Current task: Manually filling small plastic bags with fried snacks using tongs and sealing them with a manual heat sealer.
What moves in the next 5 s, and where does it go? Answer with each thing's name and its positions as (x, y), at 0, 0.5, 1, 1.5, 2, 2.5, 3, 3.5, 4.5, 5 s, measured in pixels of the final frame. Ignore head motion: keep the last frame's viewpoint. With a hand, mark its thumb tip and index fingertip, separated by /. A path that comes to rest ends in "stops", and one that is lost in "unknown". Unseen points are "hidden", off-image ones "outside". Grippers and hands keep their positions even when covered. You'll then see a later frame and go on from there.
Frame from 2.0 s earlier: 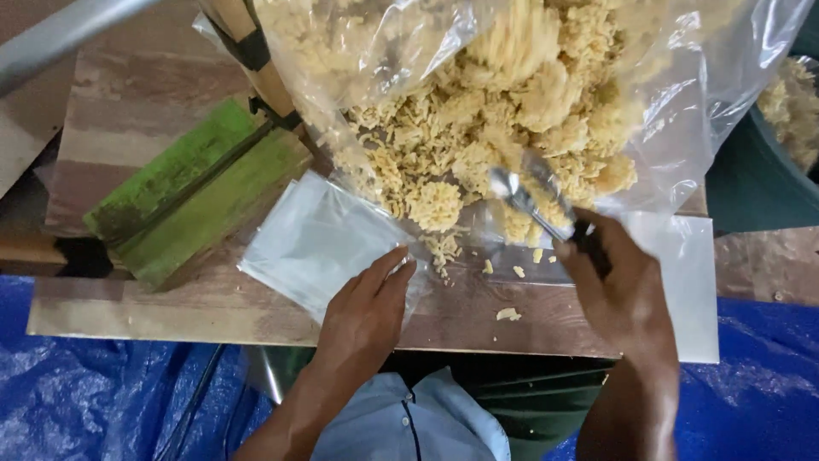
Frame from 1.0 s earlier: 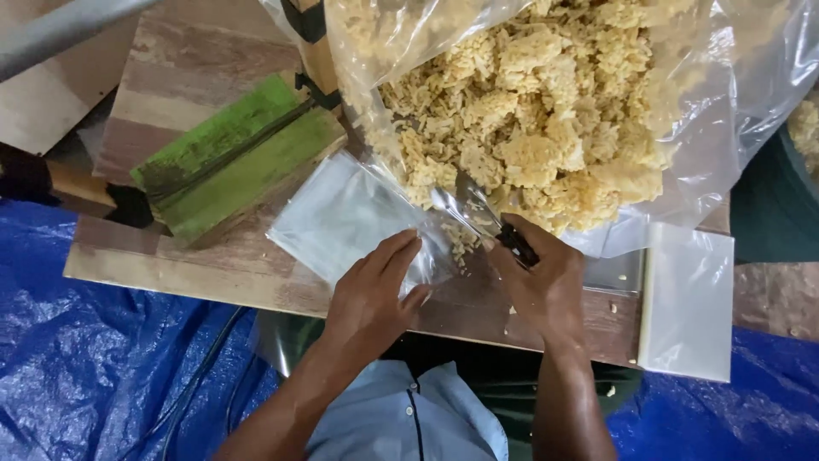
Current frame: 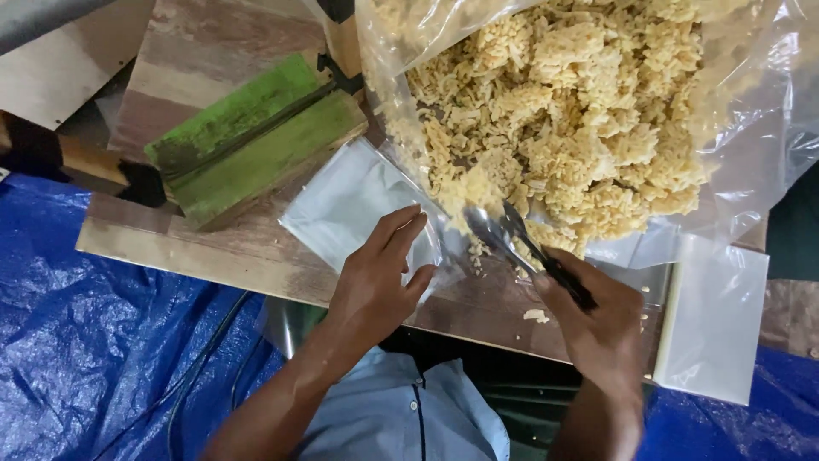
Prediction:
metal tongs with black grips: (527, 254) (518, 298) (517, 307) (532, 283) (525, 304) (543, 302) (517, 304) (510, 300) (530, 292) (525, 286)
round fried rice cracker: (471, 199) (468, 239) (463, 241) (489, 228) (484, 226) (491, 233) (458, 246) (453, 252) (525, 258) (534, 252)
left hand: (432, 265)/(426, 220) (434, 262)/(442, 213) (426, 250)/(414, 218) (427, 248)/(432, 241) (425, 250)/(429, 221) (438, 258)/(433, 220) (427, 264)/(438, 220) (415, 261)/(439, 216) (435, 234)/(479, 216) (460, 221)/(480, 206)
right hand: (537, 282)/(545, 252) (527, 335)/(546, 293) (521, 343)/(545, 300) (547, 313)/(549, 287) (527, 327)/(549, 285) (555, 338)/(577, 303) (546, 343)/(554, 318) (542, 342)/(545, 329) (567, 333)/(548, 312) (562, 316)/(540, 302)

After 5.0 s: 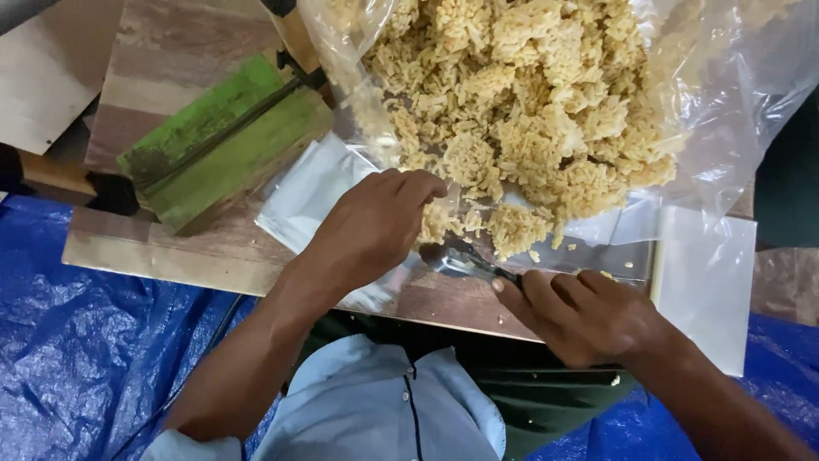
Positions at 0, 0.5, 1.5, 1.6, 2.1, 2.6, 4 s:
metal tongs with black grips: (484, 265) (483, 244) (456, 262) (467, 250) (458, 255) (472, 261) (513, 201)
round fried rice cracker: (435, 222) (432, 228) (426, 220) (432, 223) (404, 211) (406, 221) hidden
left hand: (416, 205)/(437, 189) (425, 214)/(458, 185) (423, 221)/(445, 203) (423, 221)/(447, 203) (387, 235)/(398, 192) (392, 241)/(394, 210) (362, 233)/(369, 228)
right hand: (521, 293)/(499, 280) (524, 271)/(509, 258) (487, 290)/(479, 278) (497, 284)/(490, 270) (488, 289)/(477, 253) (507, 285)/(489, 278) (512, 233)/(539, 203)

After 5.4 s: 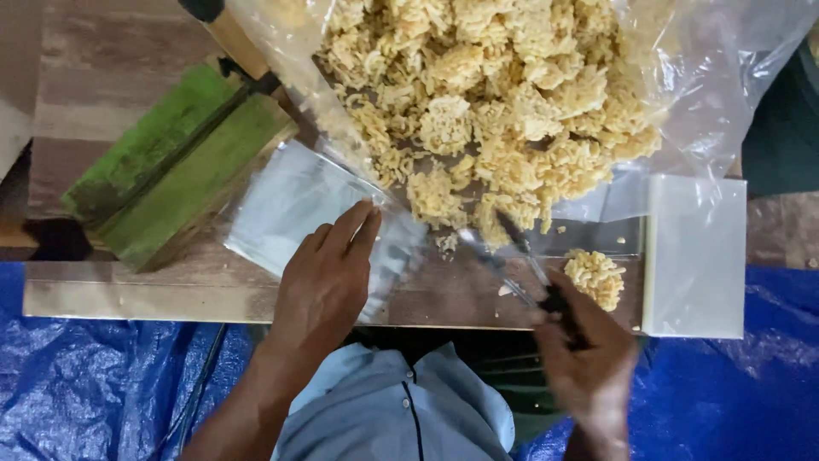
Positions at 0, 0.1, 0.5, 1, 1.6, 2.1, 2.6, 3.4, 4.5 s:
metal tongs with black grips: (527, 275) (568, 279) (540, 272) (538, 284) (535, 318) (514, 314) (495, 284) (465, 287) (665, 310)
round fried rice cracker: (505, 215) (505, 215) (498, 213) (482, 250) (471, 278) (461, 262) (447, 255) (427, 267) (394, 246)
left hand: (353, 252)/(373, 217) (364, 252)/(384, 216) (398, 262)/(399, 224) (413, 270)/(410, 219) (415, 283)/(412, 228) (415, 283)/(409, 232) (422, 274)/(415, 221) (410, 277)/(424, 218) (389, 261)/(406, 215)
right hand: (538, 314)/(550, 273) (574, 317)/(587, 285) (560, 298)/(560, 273) (565, 316)/(567, 291) (555, 347)/(561, 313) (532, 341)/(537, 312) (522, 321)/(523, 300) (481, 324)/(494, 288) (660, 342)/(678, 310)

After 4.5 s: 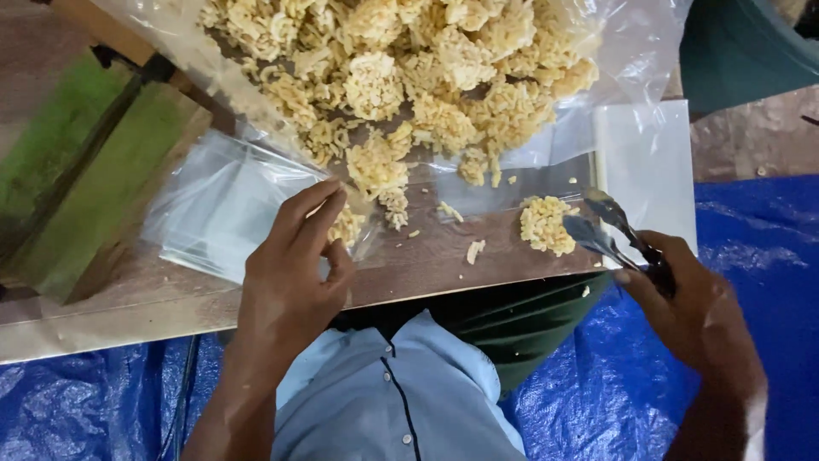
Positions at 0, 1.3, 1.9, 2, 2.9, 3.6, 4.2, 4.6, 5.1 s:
metal tongs with black grips: (621, 243) (494, 235) (404, 252) (396, 244) (423, 191) (413, 239) (383, 219) (368, 218) (375, 222)
small clear plastic bag: (269, 205) (256, 209) (267, 215) (266, 213) (224, 217) (256, 206) (274, 206) (289, 203) (295, 206)
round fried rice cracker: (346, 225) (338, 232) (276, 217) (263, 218) (196, 220) (222, 198) hidden hidden hidden
round fried rice cracker: (548, 224) (445, 192) (317, 214) (311, 206) (243, 201) (279, 189) hidden hidden hidden
round fried rice cracker: (377, 166) (377, 166) (377, 166) (377, 166) (371, 154) (375, 210) (332, 187) (320, 188) (327, 193)
left hand: (333, 244)/(341, 193) (344, 247)/(344, 188) (350, 268)/(374, 215) (367, 275)/(386, 228) (307, 255)/(310, 183) (335, 275)/(357, 190) (271, 251)/(230, 149) (295, 240)/(261, 160) (284, 221)/(274, 167)
right hand: (618, 275)/(633, 241) (499, 265)/(501, 237) (400, 273)/(408, 241) (391, 258)/(396, 236) (430, 209)/(428, 164) (409, 269)/(413, 208) (387, 249)/(389, 196) (378, 240)/(369, 206) (390, 244)/(378, 204)

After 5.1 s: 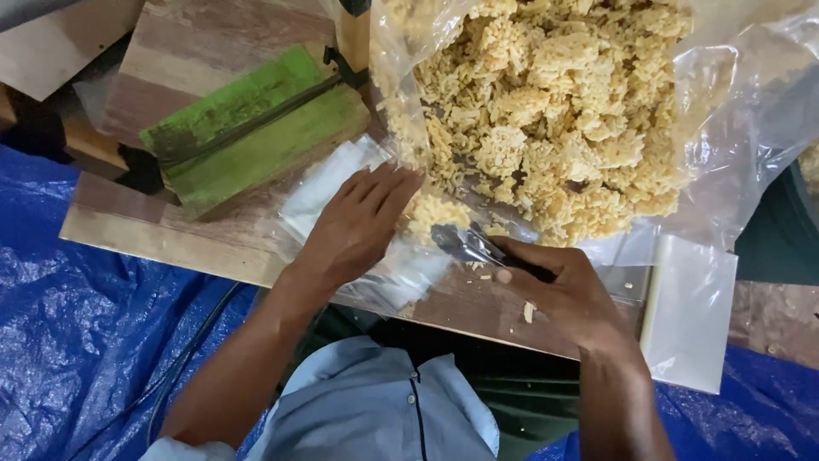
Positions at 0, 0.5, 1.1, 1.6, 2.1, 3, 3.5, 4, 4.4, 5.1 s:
metal tongs with black grips: (486, 251) (508, 251) (487, 256) (545, 250) (512, 221) (525, 248) (532, 239) (513, 250) (552, 216) hidden
small clear plastic bag: (416, 215) (426, 219) (436, 220) (433, 211) (414, 213) (437, 262) (422, 236) (427, 240) (413, 229) (439, 224)
round fried rice cracker: (440, 215) (459, 222) (455, 219) (445, 206) (417, 202) (446, 257) (442, 218) (435, 232) (422, 224) (442, 223)
left hand: (394, 224)/(421, 179) (390, 229)/(422, 182) (421, 228)/(448, 201) (419, 228)/(415, 170) (422, 253)/(393, 163) (414, 303)/(453, 209) (415, 277)/(433, 186) (430, 279)/(436, 183) (422, 258)/(409, 160) (445, 264)/(413, 152)
right hand: (497, 271)/(489, 238) (511, 278)/(520, 227) (509, 279)/(494, 253) (588, 284)/(565, 238) (511, 245)/(537, 204) (573, 292)/(534, 216) (550, 279)/(547, 203) (515, 275)/(515, 219) (557, 251)/(556, 183) (510, 227)/(515, 197)

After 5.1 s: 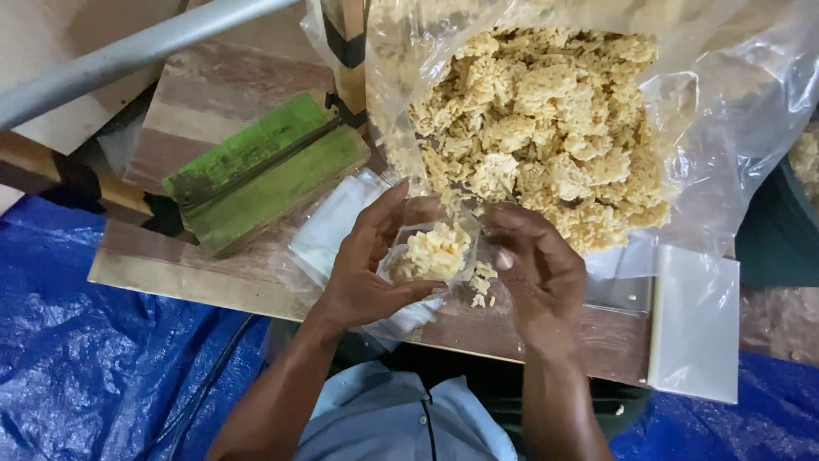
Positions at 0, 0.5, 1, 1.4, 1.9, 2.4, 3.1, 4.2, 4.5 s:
small clear plastic bag: (433, 250) (419, 238) (411, 238) (408, 239) (383, 232) (370, 238) (345, 222) (278, 163) (274, 169)
round fried rice cracker: (438, 248) (419, 240) (412, 238) (409, 232) (382, 229) (371, 228) (345, 210) (276, 156) (273, 161)
left hand: (442, 287)/(405, 186) (426, 283)/(383, 182) (386, 249)/(356, 208) (365, 230)/(371, 225) (337, 209)/(344, 212) (313, 193)/(314, 191) (301, 192)/(307, 161) (221, 152)/(227, 153) (191, 151)/(208, 154)
right hand: (499, 249)/(500, 221) (480, 210)/(475, 212) (470, 217)/(470, 218) (467, 214)/(459, 224) (445, 209)/(442, 217) (440, 186)/(439, 194) (402, 181)/(395, 163) (320, 128)/(321, 124) (308, 104)/(313, 111)

